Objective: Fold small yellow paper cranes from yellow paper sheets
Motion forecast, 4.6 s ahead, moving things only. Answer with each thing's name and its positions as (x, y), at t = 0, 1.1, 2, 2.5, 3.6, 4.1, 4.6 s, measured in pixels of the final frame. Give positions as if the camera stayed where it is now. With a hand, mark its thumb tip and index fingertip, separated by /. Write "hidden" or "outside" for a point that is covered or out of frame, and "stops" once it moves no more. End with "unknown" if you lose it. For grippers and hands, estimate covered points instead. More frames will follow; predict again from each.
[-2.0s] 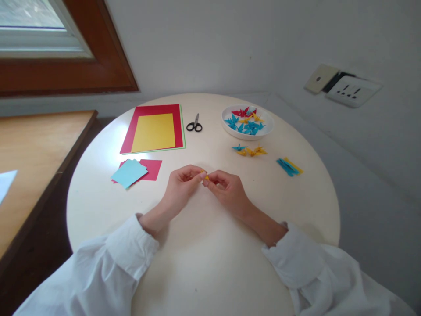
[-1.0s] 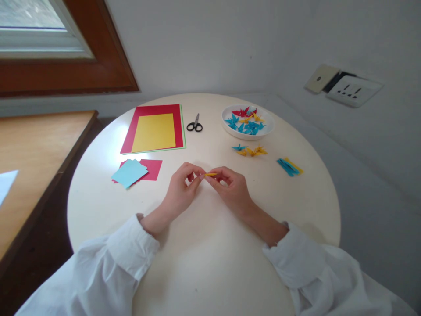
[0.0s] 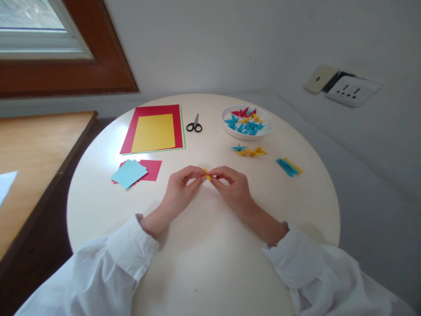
left hand: (206, 177)/(206, 175) (208, 176)/(203, 178) (208, 179)/(201, 179) (211, 179)/(203, 177) (210, 181)/(206, 179) (212, 180)/(206, 181) (211, 179)/(206, 184)

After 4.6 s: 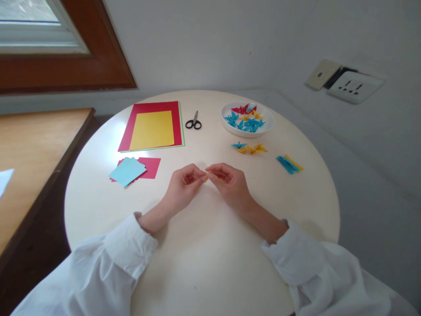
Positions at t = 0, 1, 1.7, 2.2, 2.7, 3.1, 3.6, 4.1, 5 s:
small yellow paper crane: (206, 179) (206, 169) (207, 170) (207, 169) (206, 170) (206, 170) (205, 171) (205, 172) (207, 176)
left hand: (210, 177)/(205, 182) (208, 174)/(206, 171) (206, 173)/(204, 172) (203, 173)/(203, 174) (208, 174)/(204, 175) (208, 174)/(203, 174) (212, 175)/(206, 172) (209, 175)/(204, 175) (209, 176)/(209, 178)
right hand: (207, 174)/(206, 172) (205, 174)/(212, 162) (206, 174)/(213, 170) (205, 175)/(214, 166) (206, 176)/(211, 169) (208, 176)/(212, 167) (208, 178)/(212, 170) (207, 178)/(218, 168) (211, 178)/(209, 174)

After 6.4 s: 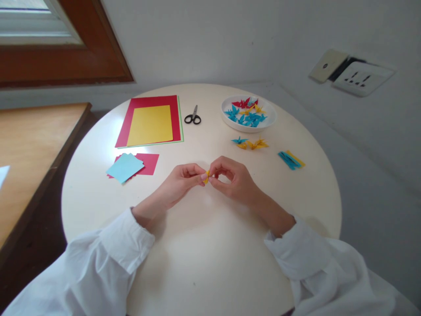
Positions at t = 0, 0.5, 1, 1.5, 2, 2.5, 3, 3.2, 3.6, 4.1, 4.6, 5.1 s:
small yellow paper crane: (207, 176) (206, 173) (205, 171) (206, 171) (205, 172) (206, 171) (204, 170) (204, 170) (204, 170) (204, 171) (202, 170) (200, 168)
left hand: (210, 177)/(207, 182) (208, 173)/(205, 178) (209, 170)/(206, 172) (209, 171)/(208, 171) (210, 172)/(206, 173) (211, 171)/(206, 172) (210, 171)/(204, 172) (205, 171)/(204, 171) (202, 172)/(206, 172) (202, 172)/(205, 173) (204, 170)/(203, 173) (207, 167)/(202, 171)
right hand: (210, 178)/(211, 179) (212, 172)/(213, 178) (211, 171)/(211, 177) (212, 170)/(210, 177) (212, 173)/(208, 178) (210, 174)/(209, 175) (208, 171)/(208, 173) (207, 172)/(208, 173) (208, 172)/(209, 175) (208, 173)/(210, 177) (205, 173)/(205, 174) (205, 175)/(204, 175)

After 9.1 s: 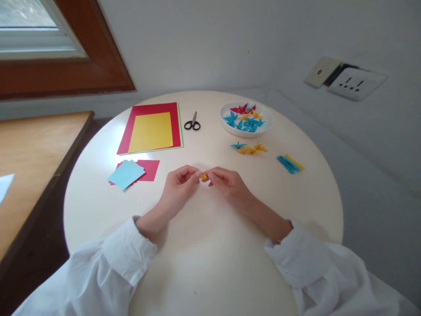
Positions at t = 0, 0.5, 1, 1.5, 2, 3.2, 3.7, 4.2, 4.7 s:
small yellow paper crane: (204, 176) (203, 176) (202, 176) (199, 175) (197, 175) (202, 171) (262, 158) (254, 157) (256, 154)
left hand: (204, 174)/(203, 178) (202, 173)/(202, 177) (199, 169)/(198, 175) (196, 165)/(193, 171) (194, 164)/(193, 171) (195, 167)/(194, 170) (191, 164)/(189, 170) stops
right hand: (208, 176)/(202, 181) (204, 180)/(199, 180) (205, 181)/(202, 182) (205, 183)/(203, 184) (205, 182)/(203, 185) (210, 175)/(210, 181) (265, 157)/(264, 165) (257, 156)/(254, 164) (270, 150)/(265, 158)

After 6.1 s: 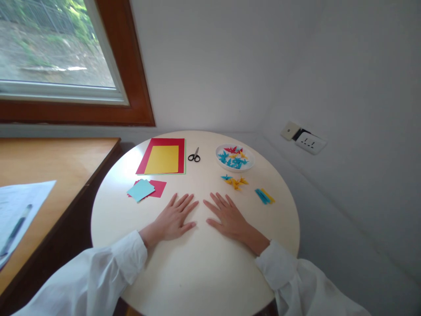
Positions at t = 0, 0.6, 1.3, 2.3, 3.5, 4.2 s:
small yellow paper crane: (243, 181) (243, 181) (243, 181) (242, 181) (243, 151) (243, 156)
right hand: (208, 220)/(204, 202) (209, 218)/(204, 202) (250, 180)/(244, 174) (244, 180)/(242, 180) (240, 148)/(242, 145) (243, 177)/(241, 178)

